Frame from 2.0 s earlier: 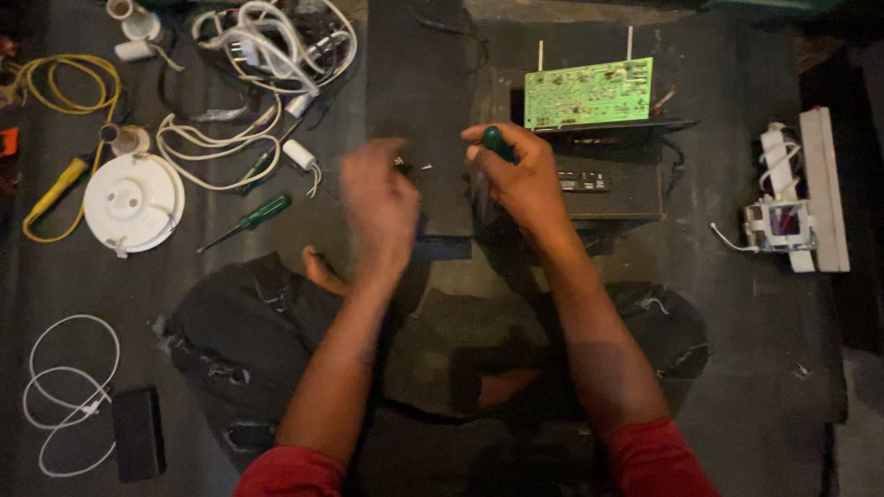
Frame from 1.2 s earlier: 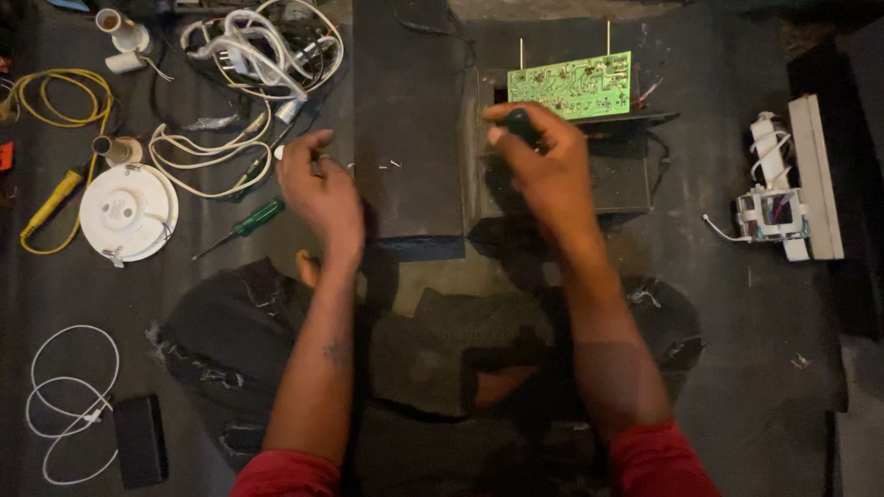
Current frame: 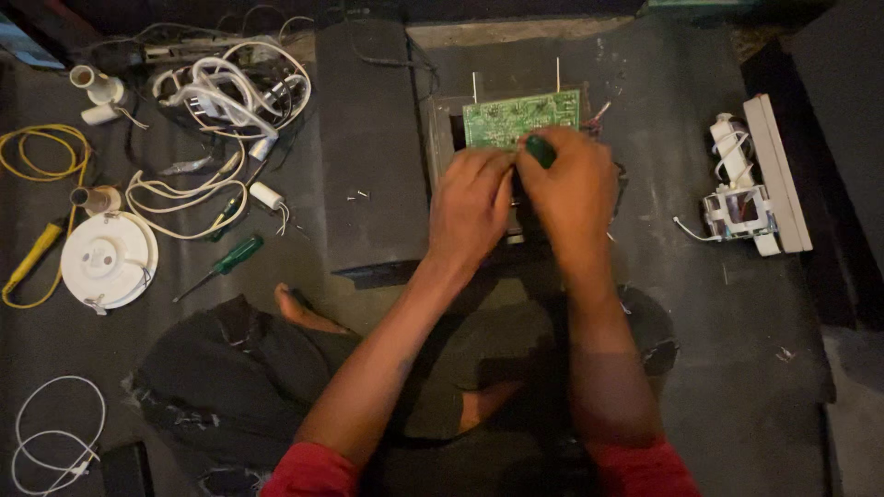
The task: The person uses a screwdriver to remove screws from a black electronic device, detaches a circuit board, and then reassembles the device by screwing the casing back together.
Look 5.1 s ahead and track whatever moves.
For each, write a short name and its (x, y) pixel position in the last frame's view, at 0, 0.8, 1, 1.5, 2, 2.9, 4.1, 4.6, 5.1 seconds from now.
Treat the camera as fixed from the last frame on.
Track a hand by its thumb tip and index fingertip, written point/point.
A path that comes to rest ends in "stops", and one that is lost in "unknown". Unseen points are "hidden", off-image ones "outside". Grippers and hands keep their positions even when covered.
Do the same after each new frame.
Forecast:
dark green-handled screwdriver: (539, 150) (684, 126) (770, 88) (620, 68) (619, 76) (574, 85) (582, 114) (594, 99) (586, 106)
black control panel with green circuit board: (524, 133) (553, 121) (552, 116) (542, 103) (543, 111) (538, 112) (547, 131) (551, 127) (550, 122)
left hand: (506, 171)/(511, 152) (511, 150)/(502, 94) (515, 147)/(510, 98) (515, 142)/(508, 87) (518, 144)/(513, 90) (522, 143)/(518, 87) (522, 150)/(516, 98) (521, 147)/(515, 91) (522, 142)/(517, 87)
right hand: (527, 154)/(534, 139) (665, 109)/(637, 107) (817, 97)/(740, 54) (697, 41)/(626, 35) (692, 65)/(622, 42) (556, 100)/(576, 49) (572, 121)/(576, 84) (569, 108)/(595, 60) (619, 96)/(601, 71)

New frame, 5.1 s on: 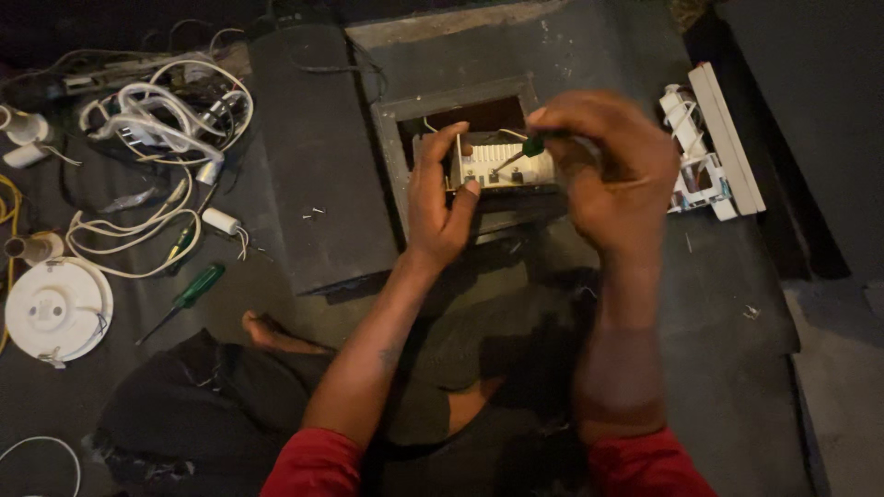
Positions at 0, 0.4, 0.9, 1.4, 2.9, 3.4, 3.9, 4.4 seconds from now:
dark green-handled screwdriver: (530, 148) (523, 152) (517, 156) hidden (601, 150) (619, 125) (571, 137) (581, 92)
black control panel with green circuit board: (497, 164) (493, 164) (489, 166) (488, 162) (483, 160) (474, 131) (483, 121) (469, 118)
left hand: (473, 179)/(462, 126) (475, 180)/(465, 125) (469, 180)/(460, 126) (470, 176)/(456, 119) (465, 202)/(409, 119) (440, 166)/(399, 112) (429, 162)/(404, 111) (438, 178)/(389, 123)
right hand: (562, 135)/(541, 114) (544, 154)/(525, 159) (583, 129)/(542, 151) (556, 98)/(551, 97) (634, 122)/(627, 97) (574, 114)/(583, 100) (529, 151)/(553, 96) (543, 104)/(568, 80)

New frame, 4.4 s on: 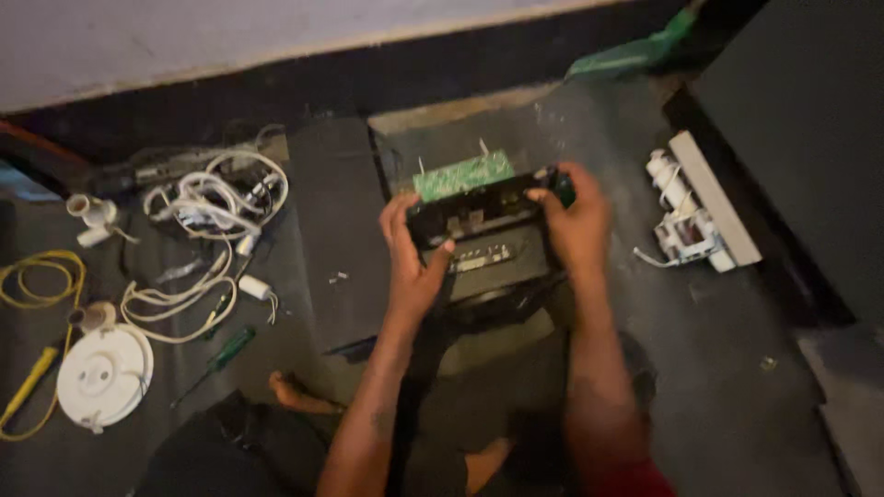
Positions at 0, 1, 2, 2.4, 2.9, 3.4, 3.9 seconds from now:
dark green-handled screwdriver: (564, 189) (549, 213) (530, 225) (530, 228) (530, 228) (560, 222) (540, 235)
black control panel with green circuit board: (475, 203) (465, 217) (460, 217) (467, 224) (465, 227) (468, 216) (469, 233)
left hand: (449, 246)/(413, 203) (419, 254)/(385, 192) (404, 252)/(402, 221) (406, 258)/(405, 223) (420, 255)/(412, 232) (433, 253)/(407, 210) (434, 262)/(415, 210)
right hand: (534, 196)/(553, 180) (516, 211)/(540, 161) (509, 223)/(520, 192) (517, 228)/(525, 199) (514, 229)/(523, 200) (541, 226)/(549, 213) (517, 237)/(530, 213)

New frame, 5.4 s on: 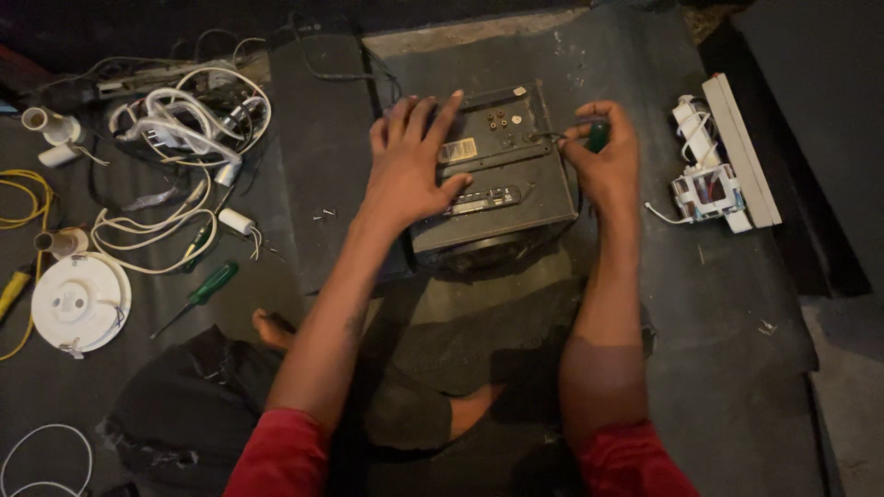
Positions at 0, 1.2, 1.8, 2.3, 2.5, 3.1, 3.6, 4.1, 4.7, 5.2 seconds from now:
dark green-handled screwdriver: (590, 137) (563, 147) (582, 141) (563, 144) (564, 142) (505, 163) (368, 221) (381, 222) (455, 181) (524, 142)
small silver screw: (329, 213) (329, 213) (329, 213) (329, 213) (329, 213) (329, 213) (329, 213) (330, 214) (331, 216) (482, 139)
small silver screw: (318, 218) (318, 218) (318, 218) (318, 218) (318, 218) (318, 218) (318, 218) (321, 221) (325, 225) (398, 183)
left hand: (466, 183)/(453, 96) (465, 177)/(448, 122) (468, 174)/(449, 123) (468, 176)/(430, 98) (436, 179)/(395, 116) (329, 177)/(326, 168) (306, 228)/(298, 217) (316, 225)/(316, 215) (331, 219)/(328, 213) (387, 171)/(395, 168)
right hand: (563, 146)/(580, 117) (528, 168)/(565, 83) (546, 144)/(574, 92) (526, 158)/(543, 107) (529, 158)/(545, 109) (489, 164)/(496, 136) (367, 230)/(352, 205) (329, 215)/(327, 206) (335, 213)/(335, 202) (485, 144)/(489, 132)

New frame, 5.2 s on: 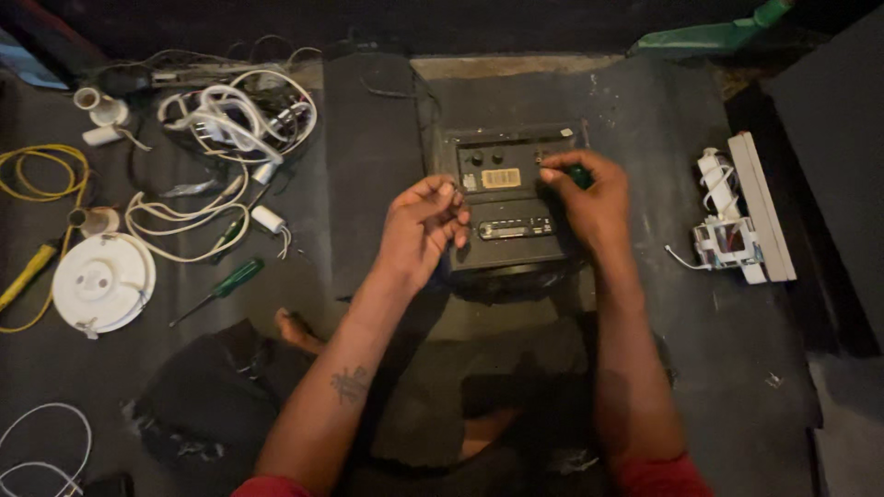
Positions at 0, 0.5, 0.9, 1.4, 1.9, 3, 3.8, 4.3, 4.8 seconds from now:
dark green-handled screwdriver: (580, 177) (566, 172) (510, 177) (501, 182) (499, 184) hidden hidden (517, 164) (515, 152)
small silver screw: (540, 168) (525, 170) (475, 187) (467, 189) (467, 189) (471, 187) stops
left hand: (442, 187)/(450, 185) (439, 198)/(445, 184) (462, 195)/(452, 199) (458, 192)/(452, 195) (461, 190)/(452, 195) (466, 198)/(465, 192) (463, 199)/(459, 190) (467, 198)/(466, 185) (471, 200)/(471, 188)
right hand: (540, 174)/(545, 162) (527, 177)/(530, 168) (480, 185)/(483, 180) (473, 188)/(476, 180) (474, 190)/(477, 183) (479, 186)/(477, 177) (476, 183)/(478, 174) (494, 163)/(498, 132) (501, 164)/(497, 123)

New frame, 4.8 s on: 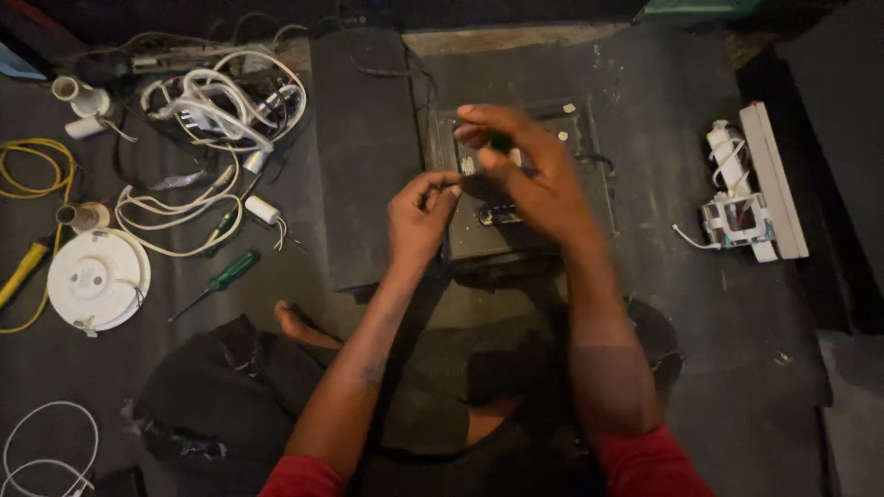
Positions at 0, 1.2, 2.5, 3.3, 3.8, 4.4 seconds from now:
dark green-handled screwdriver: (495, 144) (483, 162) (484, 150) (473, 147) (472, 144) (485, 141)
left hand: (456, 192)/(456, 179) (454, 195)/(453, 180) (459, 192)/(457, 175) (459, 190)/(455, 171) (460, 192)/(451, 164) (462, 193)/(450, 163)
right hand: (480, 157)/(472, 113) (451, 158)/(444, 86) (446, 155)/(470, 108) (469, 166)/(455, 102) (469, 156)/(462, 98) (459, 145)/(485, 117)

